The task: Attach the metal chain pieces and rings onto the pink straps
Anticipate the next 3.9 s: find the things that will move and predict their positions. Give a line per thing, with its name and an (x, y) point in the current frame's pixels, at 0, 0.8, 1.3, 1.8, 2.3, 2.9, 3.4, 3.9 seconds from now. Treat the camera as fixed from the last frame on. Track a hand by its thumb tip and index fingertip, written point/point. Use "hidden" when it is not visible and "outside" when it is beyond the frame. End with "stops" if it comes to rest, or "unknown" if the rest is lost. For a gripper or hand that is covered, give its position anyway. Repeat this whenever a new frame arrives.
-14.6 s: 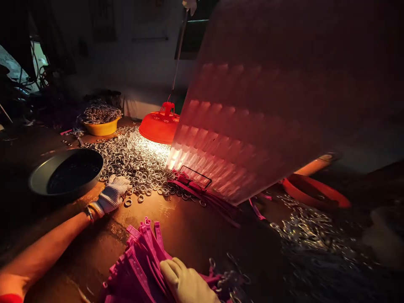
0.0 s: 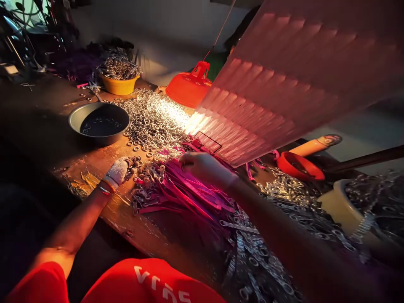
bundle of pink straps: (186, 192) (186, 192) (186, 192) (205, 169) (202, 172) stops
handful of metal rings: hidden (170, 231) (168, 232) (164, 174) hidden hidden (177, 243) (176, 239)
right hand: (183, 163)/(180, 165) (182, 228)/(181, 230) (189, 239)/(188, 240) (200, 198)/(202, 200) (184, 246)/(185, 248) (214, 250)/(209, 236) (191, 235)/(185, 227) (192, 234)/(187, 228)

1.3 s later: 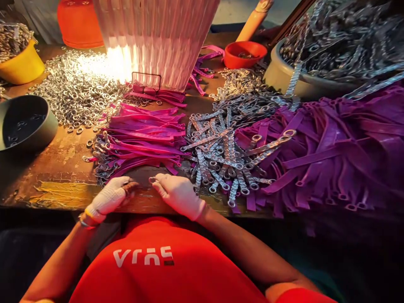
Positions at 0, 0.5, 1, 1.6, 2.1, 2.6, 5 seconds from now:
bundle of pink straps: (145, 139) (143, 116) (142, 119) stops
handful of metal rings: (129, 190) (112, 144) hidden hidden (134, 193) (131, 191) (150, 186)
pink strap with clasp: hidden hidden hidden hidden (140, 158) (144, 160) (118, 173)
left hand: (138, 183)/(133, 193) (117, 147)/(116, 152) (167, 146)/(168, 146) (176, 140)/(172, 146) (145, 175)/(143, 188) (147, 175)/(142, 185) (161, 173)/(159, 179)
right hand: (154, 183)/(157, 184) (154, 145)/(159, 145) (154, 190)/(158, 190) (169, 179)/(165, 171) (151, 180)/(147, 176) (150, 178)/(148, 176) (156, 170)/(150, 167)

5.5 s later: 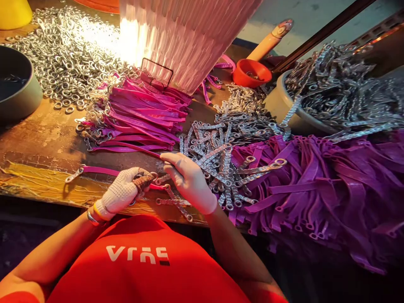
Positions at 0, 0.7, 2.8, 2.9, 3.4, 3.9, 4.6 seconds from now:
handful of metal rings: (140, 190) hidden hidden hidden (145, 199) (136, 191) hidden
pink strap with clasp: (126, 150) (126, 149) hidden (132, 167) (121, 168) (116, 168) (121, 168)
metal chain piece: hidden (170, 173) (175, 174) (175, 175) (160, 180) (170, 180) (183, 180)
left hand: (156, 175)/(149, 186) (164, 160)/(162, 161) unknown
right hand: (162, 168)/(155, 161) (183, 166)/(175, 160) (173, 182)/(177, 172) (173, 191)/(175, 185) (163, 184)/(155, 182) (152, 175)/(147, 168) unknown

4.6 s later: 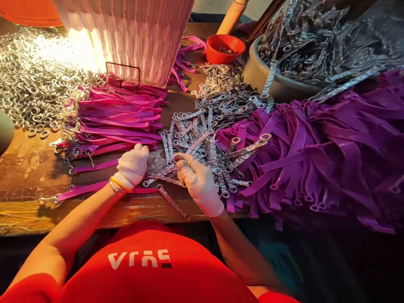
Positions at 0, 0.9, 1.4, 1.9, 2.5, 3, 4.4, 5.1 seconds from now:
handful of metal rings: hidden hidden (122, 202) hidden hidden (121, 197) (127, 205) (125, 193)
pink strap with clasp: (107, 164) (102, 179) (102, 180) (106, 195) (94, 189) (90, 194) stops
metal chain piece: hidden (166, 189) hidden hidden (161, 198) stops
left hand: (140, 157)/(145, 153) (134, 192)/(134, 195) (133, 195)/(130, 204) (99, 193)/(111, 184) (130, 194)/(137, 189) (126, 181)/(133, 175) (135, 182)/(141, 186) (131, 185)/(134, 186)

